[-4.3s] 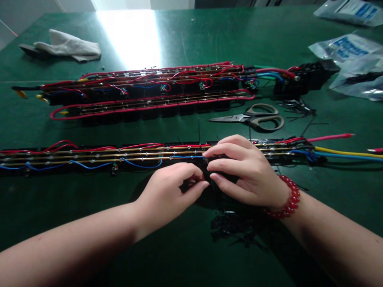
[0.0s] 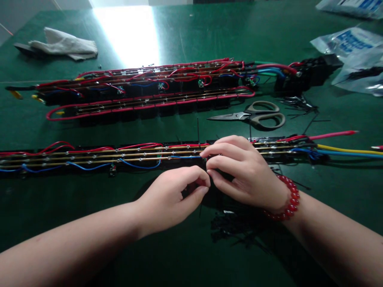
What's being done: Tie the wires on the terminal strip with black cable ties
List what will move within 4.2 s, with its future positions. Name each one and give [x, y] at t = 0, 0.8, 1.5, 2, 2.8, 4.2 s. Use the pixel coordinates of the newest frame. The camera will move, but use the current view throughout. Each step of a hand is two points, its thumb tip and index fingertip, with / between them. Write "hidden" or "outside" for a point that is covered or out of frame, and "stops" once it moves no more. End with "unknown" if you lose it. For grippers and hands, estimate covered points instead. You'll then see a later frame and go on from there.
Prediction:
black cable tie: [206, 191] [207, 198] [212, 198] [212, 199] [212, 199] [210, 188]
left hand: [204, 187]/[206, 191] [204, 192]/[206, 196] [207, 196]/[206, 199] [207, 196]/[207, 200] [207, 196]/[207, 200] [205, 189]/[210, 193]

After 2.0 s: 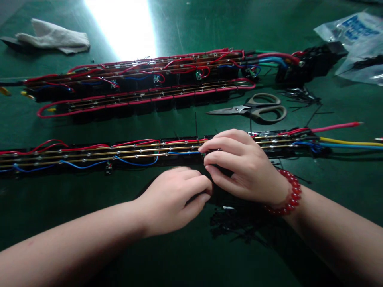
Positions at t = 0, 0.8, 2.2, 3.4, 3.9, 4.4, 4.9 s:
long terminal strip with wires: [164, 150] [164, 150] [164, 150] [179, 146] [185, 145] [195, 148] [216, 148]
black cable tie: [211, 195] [211, 195] [209, 185] [226, 152] [243, 144] [239, 148] [236, 154]
left hand: [207, 192]/[206, 197] [206, 192]/[207, 197] [203, 185]/[209, 189] [176, 150]/[173, 126] [176, 149]/[172, 134] [186, 150]/[181, 139] [208, 154]/[198, 139]
right hand: [208, 164]/[206, 167] [209, 164]/[207, 167] [213, 160]/[211, 163] [232, 145]/[232, 153] [250, 137]/[242, 144] [243, 142]/[237, 146] [238, 153]/[242, 164]

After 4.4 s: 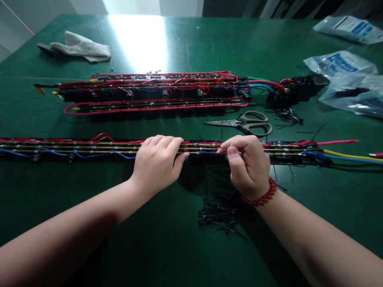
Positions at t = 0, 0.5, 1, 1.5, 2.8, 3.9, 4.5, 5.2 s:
long terminal strip with wires: [191, 151] [207, 152] stops
black cable tie: [225, 153] [223, 158] [210, 162] [201, 156] [205, 150] [208, 149] [208, 146] [206, 149]
left hand: [184, 152]/[180, 143] [202, 157]/[195, 144] [197, 156]/[193, 145] [195, 155]/[197, 138] [198, 150]/[206, 145] [198, 151]/[208, 146] [200, 151]/[208, 145] [200, 147]/[203, 146]
right hand: [228, 148]/[223, 151] [225, 157]/[226, 165] [211, 168]/[220, 179] [201, 160]/[204, 162] [208, 152]/[209, 156] [210, 149]/[210, 152] stops

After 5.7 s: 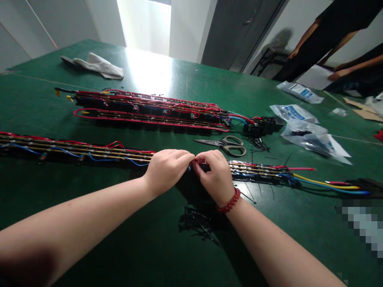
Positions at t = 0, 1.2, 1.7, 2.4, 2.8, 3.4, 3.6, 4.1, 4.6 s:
black cable tie: [194, 159] [194, 160] [193, 159] [194, 159] [191, 156] [188, 155] stops
left hand: [189, 158]/[193, 160] [190, 160]/[193, 158] [189, 158]/[192, 159] [188, 158]/[190, 161] [187, 154]/[188, 157] [184, 151]/[186, 154] [184, 149]/[185, 152] [184, 153]/[187, 154] [180, 150]/[185, 152]
right hand: [194, 159]/[195, 163] [195, 160]/[195, 161] [196, 160]/[194, 162] [200, 160]/[198, 165] [196, 161]/[194, 159] [195, 163]/[188, 159] stops

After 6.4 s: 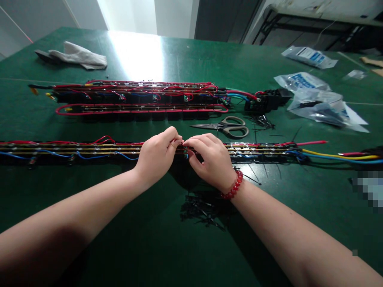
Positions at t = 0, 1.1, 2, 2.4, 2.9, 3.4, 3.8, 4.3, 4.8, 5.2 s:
black cable tie: hidden hidden hidden [212, 222] [204, 197] [209, 193] [213, 183] stops
left hand: [178, 138]/[177, 144] [180, 145]/[183, 144] [181, 147]/[184, 145] [204, 211]/[195, 197] [204, 192]/[195, 188] [205, 190]/[197, 187] [203, 175]/[199, 175] [202, 178]/[200, 174] [192, 173]/[200, 173] [194, 174]/[200, 176]

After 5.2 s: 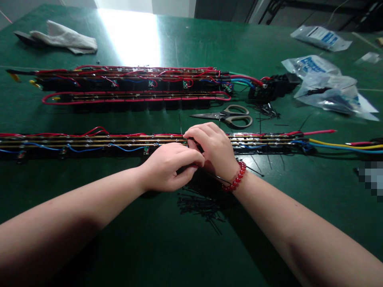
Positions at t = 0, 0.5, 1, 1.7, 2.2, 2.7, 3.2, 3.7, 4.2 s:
black cable tie: [214, 175] [203, 164] [190, 145] stops
left hand: [195, 166]/[201, 168] [188, 160]/[197, 165] [185, 145]/[190, 145] [187, 144]/[189, 143] [187, 145]/[191, 145] [187, 146]/[191, 147] stops
right hand: [190, 138]/[184, 139] [189, 139]/[184, 138] [188, 147]/[185, 147] [188, 150]/[186, 148] stops

